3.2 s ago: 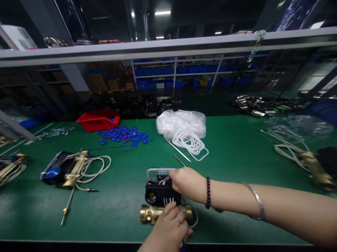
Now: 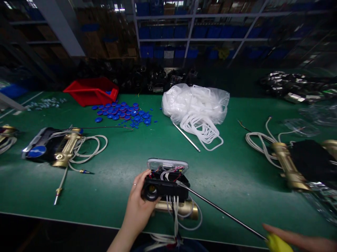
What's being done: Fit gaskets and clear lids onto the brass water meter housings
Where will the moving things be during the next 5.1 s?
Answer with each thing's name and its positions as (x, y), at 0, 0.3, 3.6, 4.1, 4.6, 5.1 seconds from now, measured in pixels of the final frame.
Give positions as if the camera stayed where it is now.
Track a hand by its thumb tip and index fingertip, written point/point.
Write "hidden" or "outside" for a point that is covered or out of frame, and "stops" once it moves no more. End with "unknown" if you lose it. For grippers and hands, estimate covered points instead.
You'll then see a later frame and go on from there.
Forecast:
brass water meter with black housing: (167, 192) (167, 190) (165, 186) (165, 186) (168, 195) (165, 200)
yellow and black screwdriver: hidden hidden (200, 180) (177, 128) stops
clear plastic meter lid: (168, 166) (168, 166) (168, 166) (165, 169) (168, 183) (167, 191)
left hand: (156, 194)/(151, 173) (156, 193)/(151, 172) (153, 190)/(148, 171) (151, 191)/(141, 167) (157, 193)/(160, 174) (152, 240)/(155, 211)

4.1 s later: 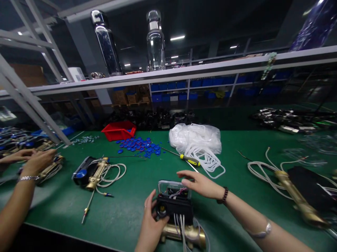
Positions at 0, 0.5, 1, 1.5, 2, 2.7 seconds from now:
brass water meter with black housing: (176, 213) (177, 217) (174, 217) (189, 237) (210, 238) (197, 238)
clear plastic meter lid: (173, 188) (176, 202) (175, 206) (196, 245) outside outside
left hand: (163, 217)/(154, 192) (168, 216)/(170, 195) outside/(167, 237) (194, 243)/(186, 224) (220, 242)/(212, 221) outside
right hand: (180, 182)/(177, 174) (188, 224)/(179, 201) (189, 242)/(177, 229) (203, 218)/(193, 198) (204, 200)/(206, 222) (189, 227)/(193, 232)

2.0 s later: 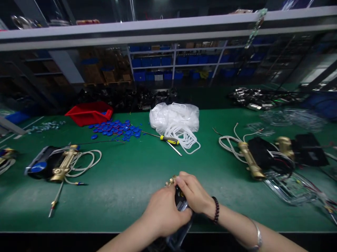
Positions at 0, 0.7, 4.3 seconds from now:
brass water meter with black housing: (179, 206) (169, 208) (125, 196)
clear plastic meter lid: (182, 223) (175, 230) (123, 179)
left hand: (187, 208)/(183, 192) (176, 229)/(171, 218) (120, 189)/(128, 185)
right hand: (176, 177)/(177, 194) (162, 201)/(166, 203) unknown

